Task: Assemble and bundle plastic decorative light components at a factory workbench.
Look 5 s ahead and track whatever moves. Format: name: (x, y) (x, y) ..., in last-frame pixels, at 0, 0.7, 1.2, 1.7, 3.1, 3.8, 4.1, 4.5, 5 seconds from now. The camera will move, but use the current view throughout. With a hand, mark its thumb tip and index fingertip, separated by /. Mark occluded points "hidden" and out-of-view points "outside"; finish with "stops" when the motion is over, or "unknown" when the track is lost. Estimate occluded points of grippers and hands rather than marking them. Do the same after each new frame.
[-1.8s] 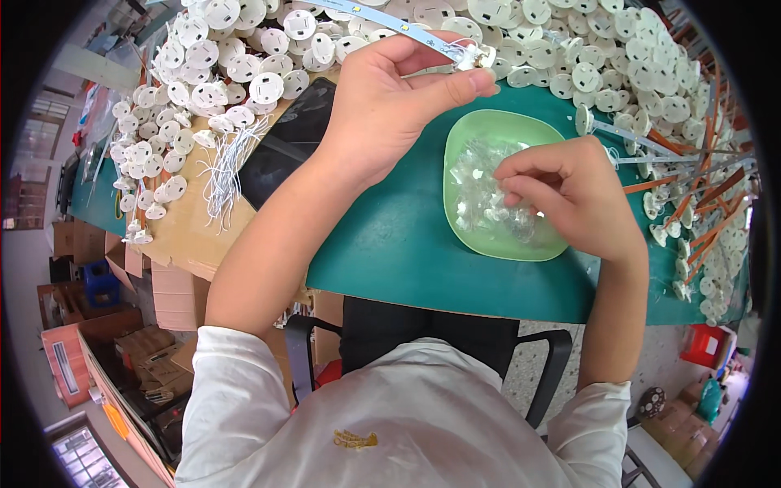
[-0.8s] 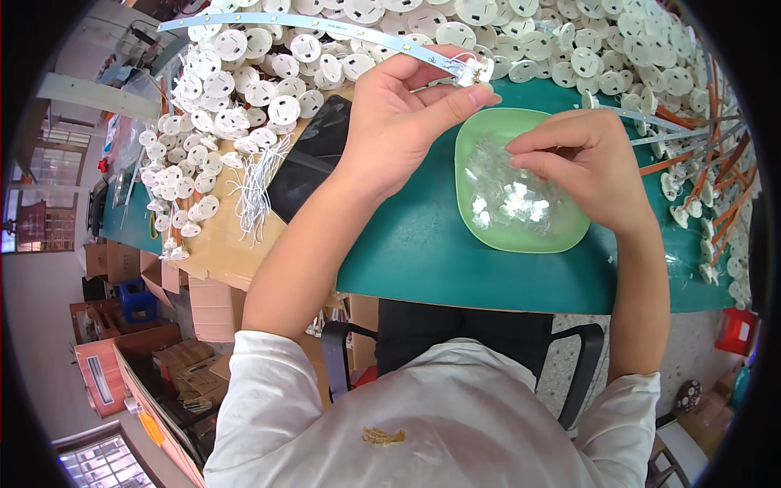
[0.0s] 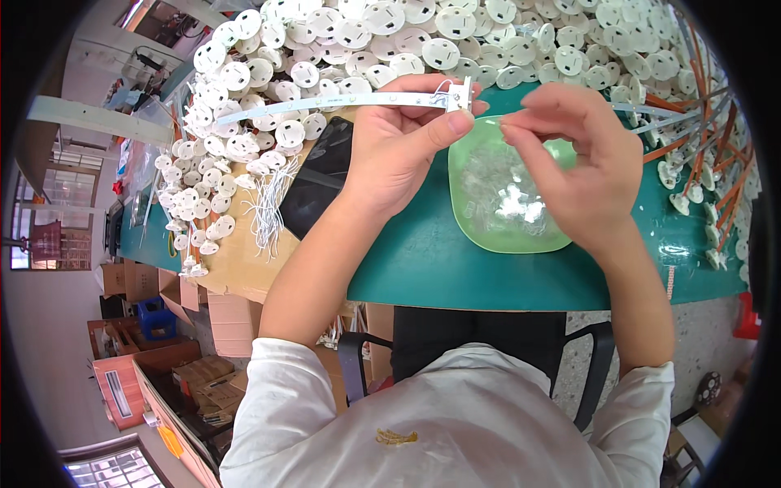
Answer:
LED strip with round white base: (348, 100) (370, 111) (344, 123) (337, 131) hidden hidden hidden hidden hidden
small clear plastic tab: (498, 123) (490, 136) (481, 141) (484, 143) hidden hidden hidden hidden hidden
left hand: (465, 120)/(453, 81) (473, 141)/(460, 108) (468, 161)/(448, 110) (475, 165)/(455, 121) (163, 158)/(156, 163) (323, 44)/(319, 74) (473, 99)/(448, 118) (491, 113)/(468, 130) (479, 93)/(469, 122)
right hand: (518, 129)/(531, 96) (509, 144)/(529, 146) (499, 150)/(500, 138) (506, 154)/(501, 143) (519, 129)/(516, 126) (539, 122)/(532, 114) (530, 146)/(521, 142) (590, 160)/(590, 174) (728, 251)/(738, 246)

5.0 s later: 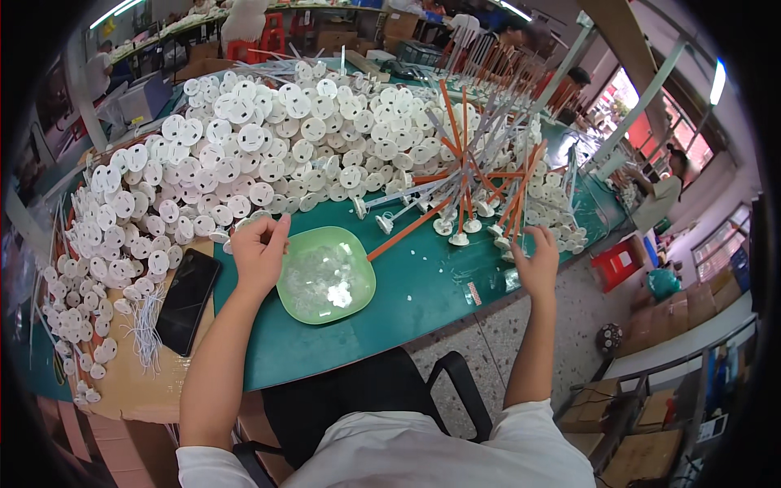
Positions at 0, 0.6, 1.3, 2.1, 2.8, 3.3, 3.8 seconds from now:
LED strip with round white base: hidden hidden (517, 180) (233, 125) (292, 147) (283, 144) (264, 151)
left hand: (287, 219)/(283, 242) (286, 220)/(281, 241) (297, 225)/(288, 246) (271, 246)/(289, 223) (293, 258)/(307, 240) (290, 250)/(306, 240) (286, 249)/(301, 232)
right hand: (519, 244)/(527, 235) (500, 234)/(497, 226) (494, 224)/(495, 214) (303, 236)/(295, 220) (309, 246)/(305, 234) (312, 242)/(304, 231) (310, 240)/(307, 225)

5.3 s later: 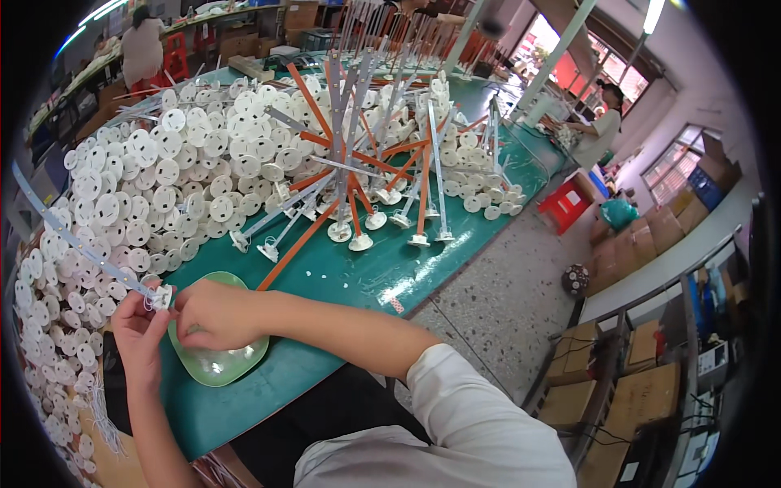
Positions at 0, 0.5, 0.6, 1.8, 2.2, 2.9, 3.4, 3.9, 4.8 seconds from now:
LED strip with round white base: (76, 242) (74, 241) (73, 242) (71, 271) (71, 264) (111, 355) (103, 356) (99, 358) (93, 349)
small clear plastic tab: hidden hidden hidden (177, 255) (184, 245) (175, 296) (168, 324) stops
left hand: (164, 311)/(154, 282) (168, 312)/(156, 282) (167, 312)/(156, 282) (159, 314)/(149, 281) (177, 321)/(167, 287) (176, 330)/(145, 292) (159, 342)/(143, 289) (166, 337)/(149, 288) (167, 330)/(153, 290)
right hand: (194, 342)/(192, 341) (197, 344)/(195, 341) (195, 342)/(195, 339) (181, 266)/(180, 257) (194, 252)/(183, 237) (188, 295)/(182, 289) (183, 324)/(176, 318) (180, 321)/(172, 318) (177, 320)/(174, 319)

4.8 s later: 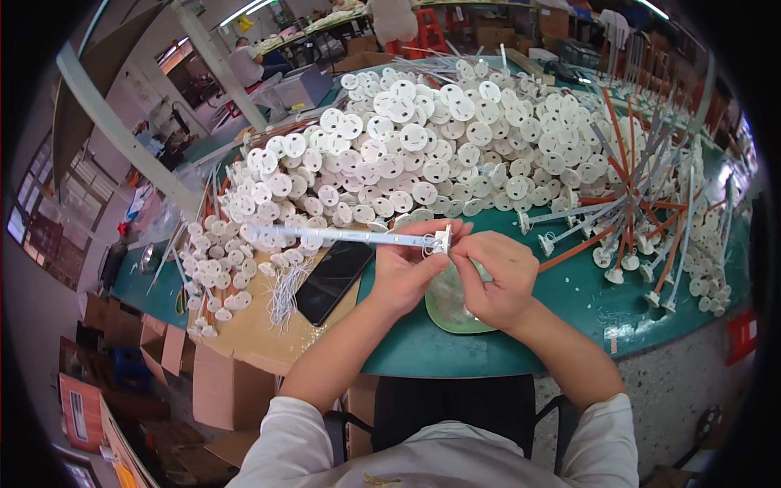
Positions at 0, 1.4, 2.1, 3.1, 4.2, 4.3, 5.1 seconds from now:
orange-backed LED strip with round white base: (574, 250) (574, 250) (574, 250) (655, 174) (598, 257) (583, 274) (696, 212)
left hand: (444, 259)/(446, 221) (275, 269)/(271, 268) (350, 299)/(350, 308) (349, 298)/(348, 309) (343, 302)/(341, 309) (345, 299)/(344, 307) (356, 301)/(350, 311)
right hand: (459, 256)/(461, 253) (486, 230)/(483, 229) (507, 319)/(507, 308) (656, 162)/(660, 170) (612, 258)/(627, 254) (599, 273)/(612, 250) (682, 206)/(673, 213)

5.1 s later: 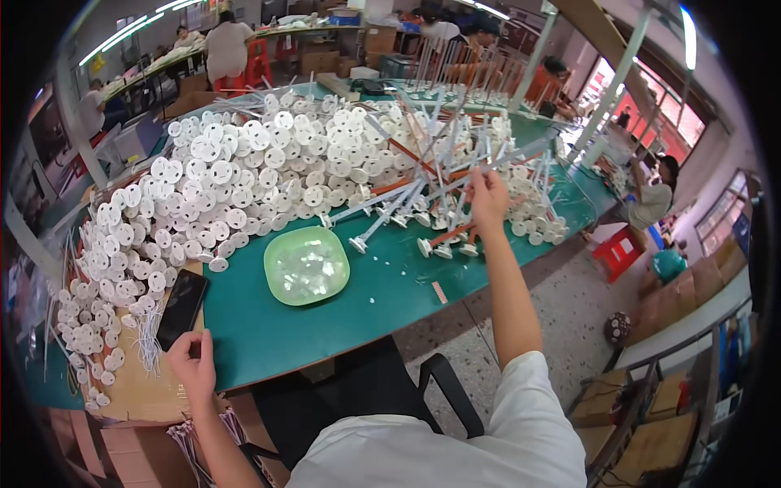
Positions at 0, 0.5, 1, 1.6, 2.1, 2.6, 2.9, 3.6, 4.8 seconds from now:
orange-backed LED strip with round white base: (491, 168) (449, 155) (439, 191) (263, 167) (248, 166) (245, 160) (216, 189) (232, 185) (251, 186)
left hand: (204, 333)/(203, 343) (201, 341)/(201, 350) (260, 322)/(254, 320) (266, 239)/(291, 229) (281, 254)/(292, 236) (280, 245)/(287, 223) (258, 232)/(253, 209) (273, 239)/(271, 219) (282, 257)/(280, 228)
right hand: (475, 169)/(469, 177) (454, 144)/(455, 158) (439, 162)/(434, 176) (296, 229)/(293, 205) (288, 251)/(281, 242) (294, 240)/(284, 233) (299, 266)/(288, 251) (302, 237)/(298, 230) (298, 237)/(296, 235)

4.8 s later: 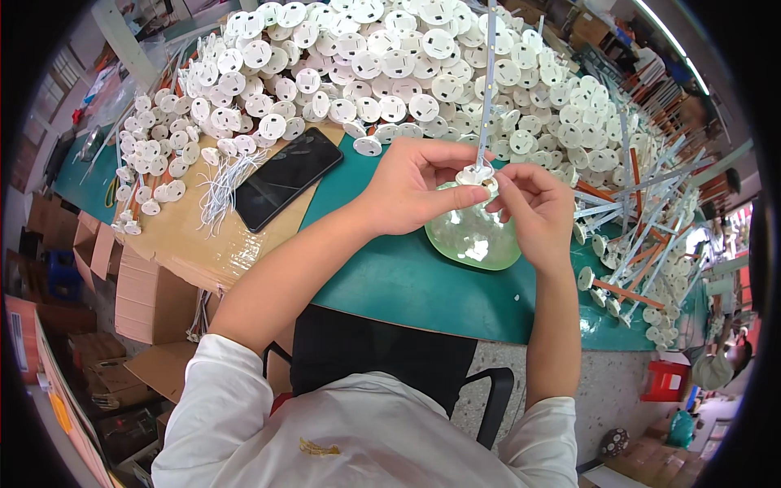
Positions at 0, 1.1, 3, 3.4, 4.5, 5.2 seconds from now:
orange-backed LED strip with round white base: (489, 85) (361, 139) (538, 254) (479, 250) (477, 234) (472, 233)
small clear plastic tab: (495, 174) (467, 195) hidden hidden hidden hidden
pair of LED strips with white bases: hidden hidden hidden hidden (166, 42) (180, 132)
left hand: (477, 196)/(490, 158) (450, 209)/(469, 151) (451, 308)/(472, 279) (149, 72)/(145, 81) (171, 39)/(175, 43) (187, 105)/(174, 106)
right hand: (499, 181)/(495, 176) (478, 210)/(486, 202) (513, 273)/(529, 242) (463, 256)/(457, 258) (462, 254)/(455, 258) (445, 252)/(441, 256)

